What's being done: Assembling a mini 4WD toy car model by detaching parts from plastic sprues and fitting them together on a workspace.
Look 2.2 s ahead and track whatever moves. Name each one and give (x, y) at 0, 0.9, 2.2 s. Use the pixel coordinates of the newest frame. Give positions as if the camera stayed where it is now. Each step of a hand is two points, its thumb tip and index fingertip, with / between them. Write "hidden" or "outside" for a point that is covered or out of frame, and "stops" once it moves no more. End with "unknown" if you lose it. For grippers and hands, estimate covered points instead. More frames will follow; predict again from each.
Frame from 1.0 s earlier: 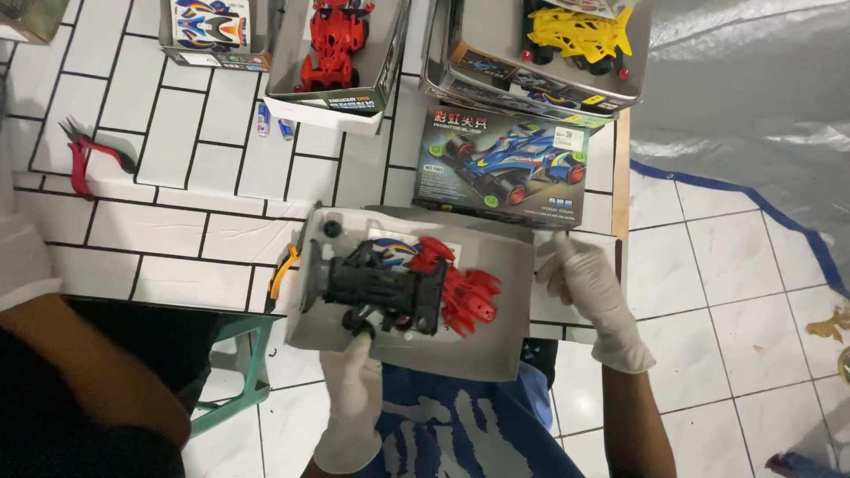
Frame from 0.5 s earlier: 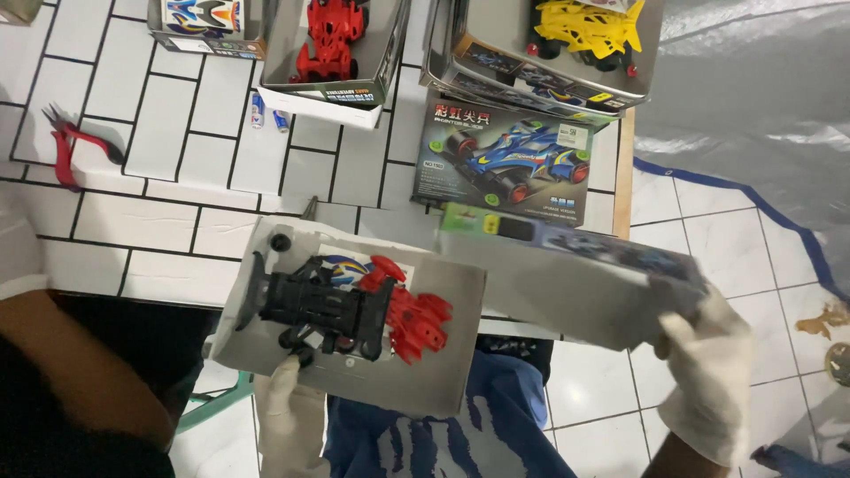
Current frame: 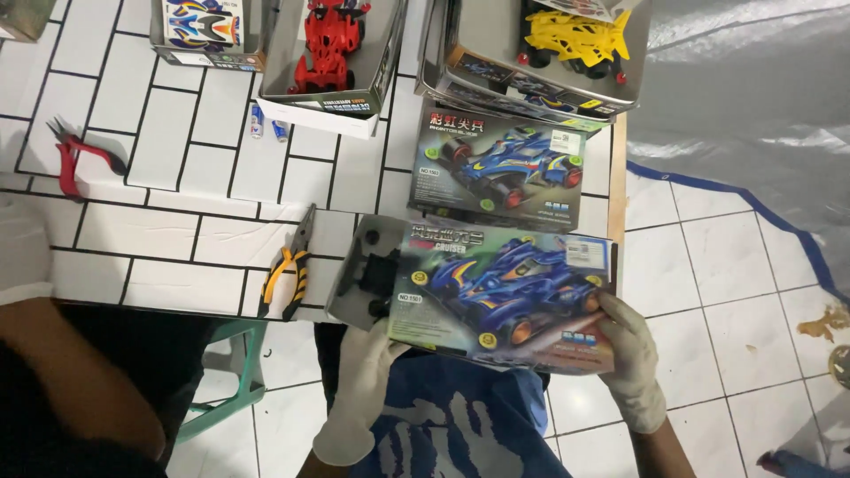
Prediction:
Cruiser box lid with blue car picture: (502, 295) (459, 278) (459, 282)
left hand: (384, 318)/(395, 290) (368, 317)/(345, 284) (389, 223)/(379, 211)
right hand: (583, 343)/(604, 326) (560, 316)/(557, 288) (532, 275)/(532, 258)

